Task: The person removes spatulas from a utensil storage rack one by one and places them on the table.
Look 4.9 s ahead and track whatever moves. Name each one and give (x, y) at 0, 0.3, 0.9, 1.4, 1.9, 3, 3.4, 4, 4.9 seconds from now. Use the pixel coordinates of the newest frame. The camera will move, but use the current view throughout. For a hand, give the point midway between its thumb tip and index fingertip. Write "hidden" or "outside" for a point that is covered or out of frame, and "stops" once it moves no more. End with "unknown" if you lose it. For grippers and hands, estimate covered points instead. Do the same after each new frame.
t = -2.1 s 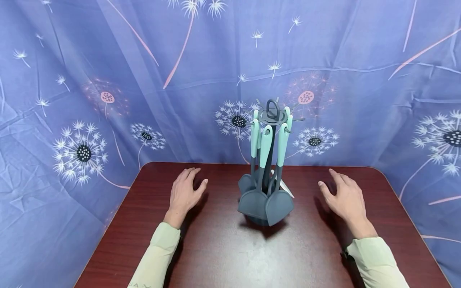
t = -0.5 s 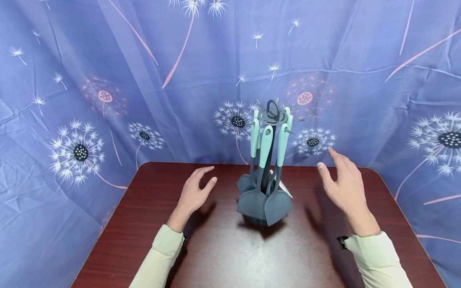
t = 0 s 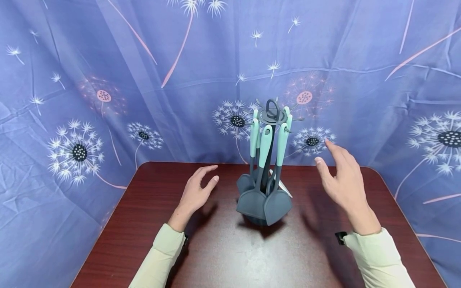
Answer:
left hand: (220, 171) (223, 171) (228, 171) (231, 169) (234, 167) (245, 164) (249, 162) (251, 159) (254, 158)
right hand: (324, 149) (323, 146) (322, 140) (322, 134) (321, 128) (309, 116) (304, 112) (299, 110) (292, 112)

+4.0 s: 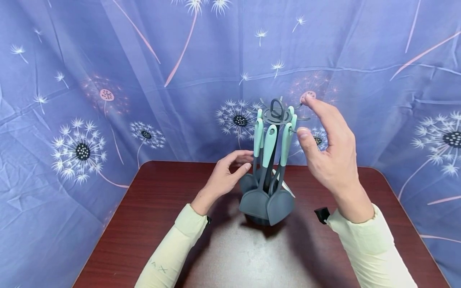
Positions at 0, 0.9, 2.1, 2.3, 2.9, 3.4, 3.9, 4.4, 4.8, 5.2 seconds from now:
left hand: (254, 159) (257, 158) (261, 159) (261, 160) (263, 162) (264, 162) (264, 161) (261, 158) stops

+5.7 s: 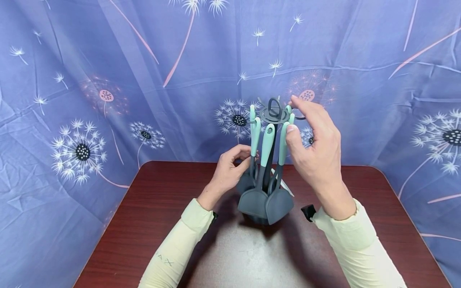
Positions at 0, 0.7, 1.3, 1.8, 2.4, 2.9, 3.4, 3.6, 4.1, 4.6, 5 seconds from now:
wide gray spatula with mint handle: (252, 118) (251, 123) (245, 145) (238, 145) (232, 145) (224, 145) (216, 145) (214, 145) (213, 150) (216, 158) (217, 167)
left hand: (258, 155) (254, 154) (250, 154) (245, 151) (237, 150) (228, 150) (222, 149) (220, 149) (219, 154) (220, 162) (221, 169)

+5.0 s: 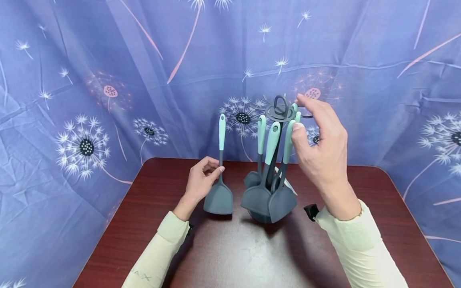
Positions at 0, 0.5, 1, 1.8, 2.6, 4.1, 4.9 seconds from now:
wide gray spatula with mint handle: (220, 165) (223, 173) (224, 183) (225, 194) (226, 202) stops
left hand: (225, 167) (226, 175) (226, 183) (227, 193) (227, 201) stops

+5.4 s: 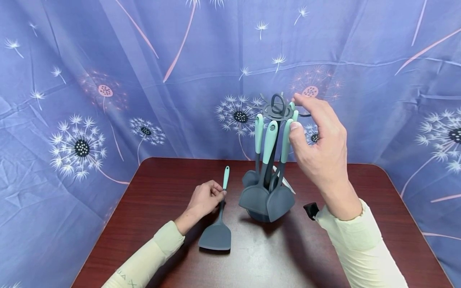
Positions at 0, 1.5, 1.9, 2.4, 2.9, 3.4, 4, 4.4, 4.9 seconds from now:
left hand: (226, 193) (247, 171) (254, 168) (259, 166) (262, 166) (261, 165) stops

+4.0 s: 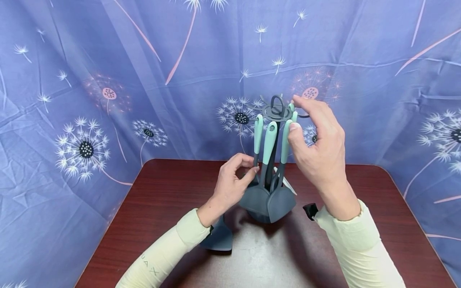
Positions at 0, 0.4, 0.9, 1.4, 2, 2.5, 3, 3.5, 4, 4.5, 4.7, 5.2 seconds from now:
gray spatula with mint handle: (256, 159) (255, 159) (254, 159) (253, 158) (250, 159) (245, 158) (237, 153) (230, 151) (222, 152) (216, 155) (214, 156) (210, 158)
left hand: (260, 166) (260, 165) (258, 165) (258, 165) (255, 165) (251, 163) (243, 160) (236, 158) (227, 160) (221, 163) (219, 164) (214, 165)

